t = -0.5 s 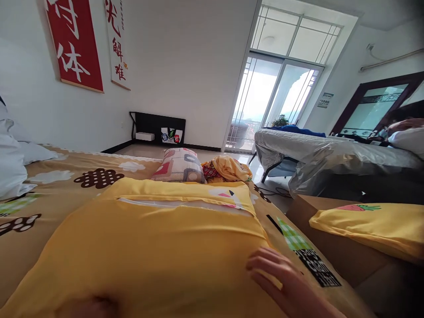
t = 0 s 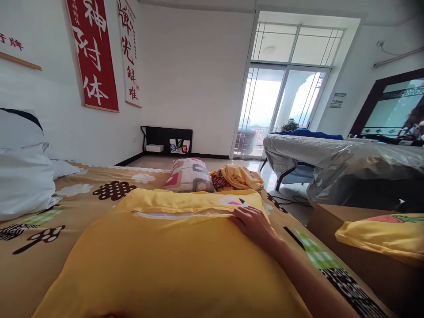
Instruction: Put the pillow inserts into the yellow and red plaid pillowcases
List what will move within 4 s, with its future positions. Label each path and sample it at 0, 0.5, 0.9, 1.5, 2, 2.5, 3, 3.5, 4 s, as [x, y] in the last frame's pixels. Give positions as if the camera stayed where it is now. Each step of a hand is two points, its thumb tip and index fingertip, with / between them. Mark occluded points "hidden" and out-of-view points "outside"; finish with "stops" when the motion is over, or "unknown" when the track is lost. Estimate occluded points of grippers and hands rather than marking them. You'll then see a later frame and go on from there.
yellow pillowcase with pillow insert: [182, 256] [179, 252] [186, 250] [188, 242] [185, 240] [172, 244] [174, 247] [168, 249] [169, 251]
right hand: [229, 218]/[234, 225] [250, 218]/[257, 225] [247, 220]/[250, 228] [256, 203]/[261, 214] [237, 203]/[242, 213] [215, 208]/[211, 206] [136, 228]/[134, 226] [128, 220]/[129, 222] [125, 222]/[126, 222]

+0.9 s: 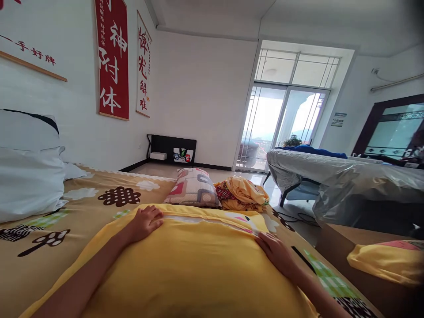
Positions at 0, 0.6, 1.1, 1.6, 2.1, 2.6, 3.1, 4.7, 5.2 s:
yellow pillowcase with pillow insert: [192, 263] [199, 253] [192, 252] [179, 255] [180, 258] [175, 260] [175, 262] [175, 262] [168, 269]
left hand: [163, 220]/[163, 220] [150, 201]/[138, 211] [150, 211]/[142, 220] [133, 226]/[138, 222] [127, 228]/[133, 224] [130, 226]/[132, 228] [128, 225]/[131, 227] [125, 225]/[128, 228] [123, 226]/[127, 227]
right hand: [255, 236]/[258, 244] [266, 218]/[270, 229] [245, 217]/[249, 228] [223, 220]/[220, 218] [144, 235]/[142, 233] [136, 226]/[136, 228] [133, 228]/[133, 229] unknown

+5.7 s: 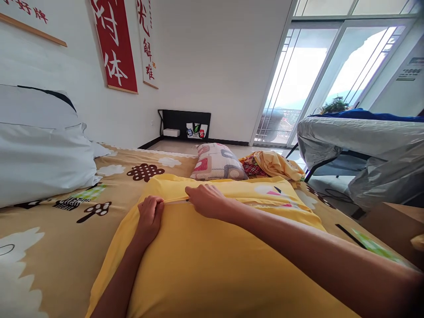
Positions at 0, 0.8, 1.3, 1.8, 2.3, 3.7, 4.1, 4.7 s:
yellow pillowcase with pillow insert: [215, 249] [219, 240] [227, 237] [240, 241] [249, 245] [231, 232] [243, 233] [240, 245]
left hand: [162, 203]/[164, 205] [163, 204]/[164, 206] [160, 207]/[163, 208] [202, 246]/[211, 230] [276, 273]/[280, 285] unknown
right hand: [195, 201]/[191, 200] [230, 201]/[232, 205] [247, 203]/[250, 206] [284, 249]/[292, 262] [331, 296]/outside outside/[423, 285] [417, 262]/[414, 270] [344, 233]/[331, 212]

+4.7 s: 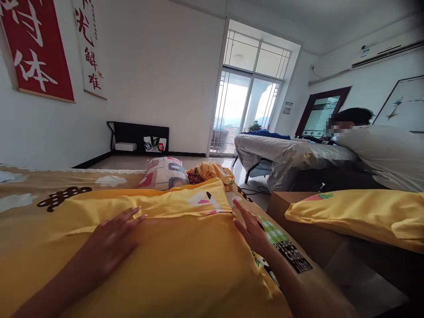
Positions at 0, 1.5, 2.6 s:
left hand: [134, 243]/[143, 221] [89, 230]/[94, 228] [83, 231]/[90, 227]
right hand: [233, 221]/[230, 206] [220, 209]/[217, 211] [219, 206]/[218, 207]

